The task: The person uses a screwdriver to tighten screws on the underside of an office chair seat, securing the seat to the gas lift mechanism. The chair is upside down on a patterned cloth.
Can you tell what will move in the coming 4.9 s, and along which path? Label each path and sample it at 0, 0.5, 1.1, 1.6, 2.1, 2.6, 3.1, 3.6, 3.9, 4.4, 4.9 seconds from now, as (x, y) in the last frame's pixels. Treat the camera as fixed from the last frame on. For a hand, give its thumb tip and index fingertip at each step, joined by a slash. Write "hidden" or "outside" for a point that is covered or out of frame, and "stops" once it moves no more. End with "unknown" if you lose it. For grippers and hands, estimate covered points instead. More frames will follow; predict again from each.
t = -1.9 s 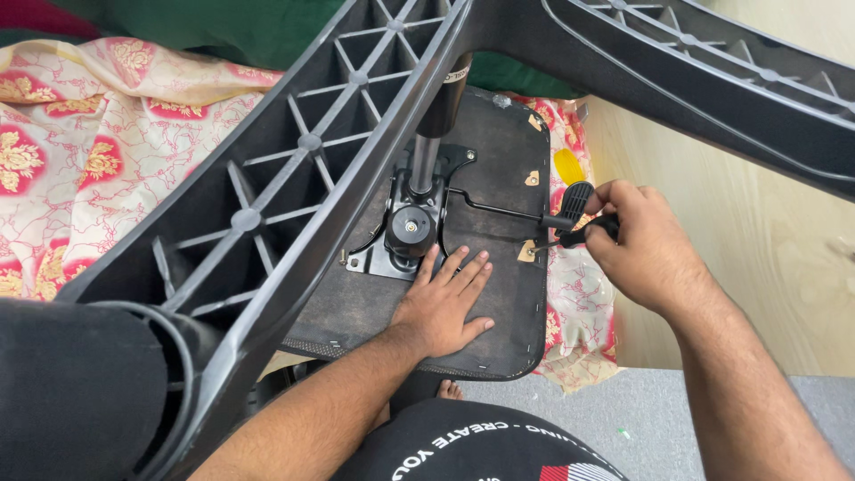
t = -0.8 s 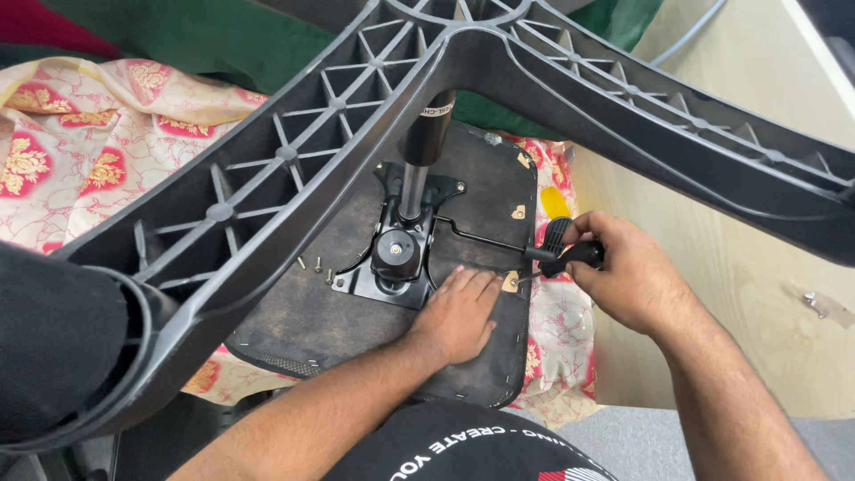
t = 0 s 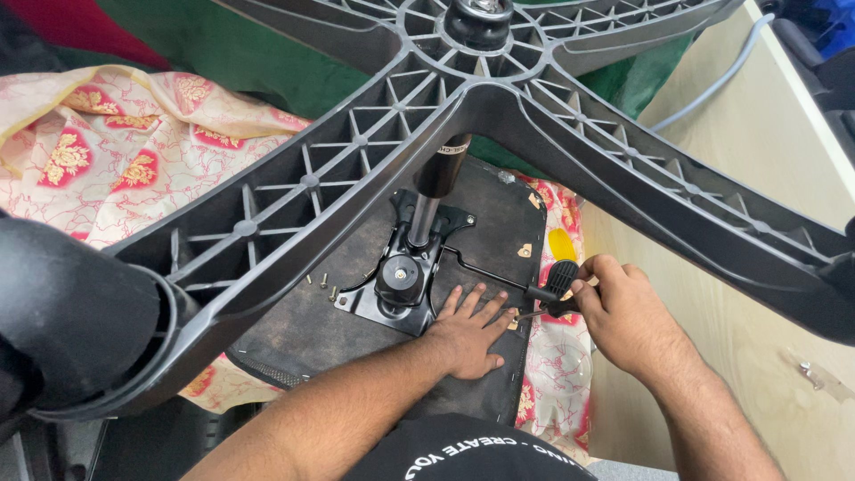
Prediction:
right hand: (578, 286)/(587, 275) (586, 294)/(597, 279) (569, 305)/(580, 288) (569, 309)/(580, 289) (570, 316)/(568, 285) (567, 321)/(566, 289) (562, 315)/(558, 285) (569, 309)/(565, 284) (575, 295)/(583, 280) (572, 304)/(577, 281) (567, 309)/(569, 280)

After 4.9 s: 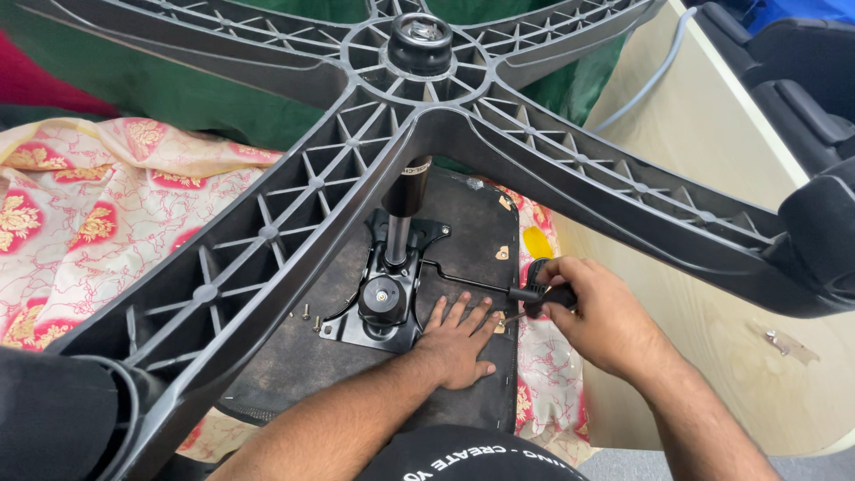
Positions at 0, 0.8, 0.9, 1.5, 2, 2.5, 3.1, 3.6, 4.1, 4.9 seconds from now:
right hand: (547, 310)/(546, 281) (555, 281)/(579, 273) (554, 276)/(575, 269) (539, 297)/(546, 271) (533, 291)/(546, 272) (538, 282)/(550, 268) (527, 308)/(523, 280) (530, 304)/(537, 283) (542, 304)/(542, 279) (552, 282)/(566, 281)

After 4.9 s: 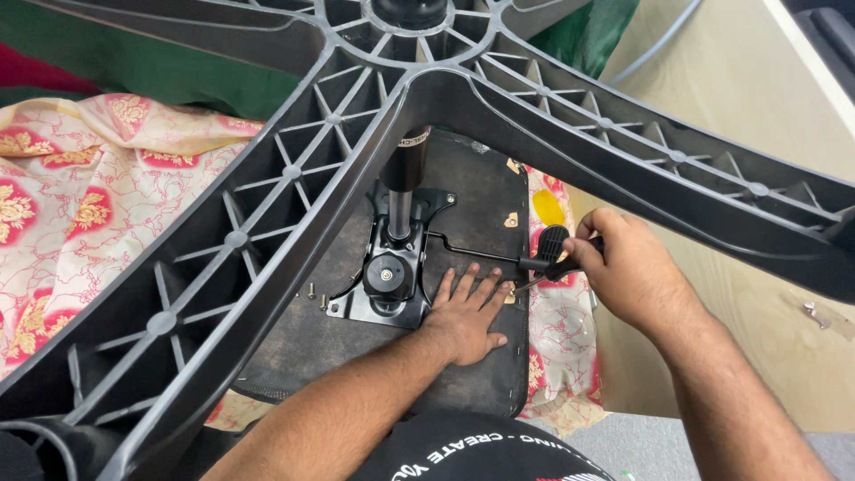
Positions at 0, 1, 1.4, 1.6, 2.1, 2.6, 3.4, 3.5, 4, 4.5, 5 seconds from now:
right hand: (570, 247)/(585, 244) (569, 254)/(584, 240) (555, 277)/(564, 258) (556, 259)/(577, 243) (563, 269)/(574, 253) (574, 267)/(588, 256) (560, 280)/(578, 259) (567, 272)/(577, 258) (573, 273)/(582, 255) (568, 268)/(576, 249) (574, 263)/(579, 247)

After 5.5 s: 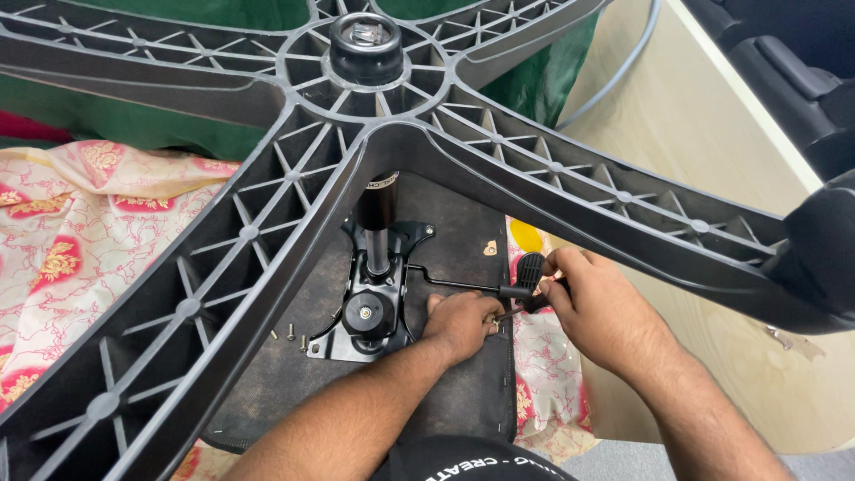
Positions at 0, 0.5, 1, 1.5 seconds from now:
right hand: (547, 285)/(552, 272) (542, 306)/(537, 278) (538, 307)/(541, 282) (547, 311)/(546, 286)

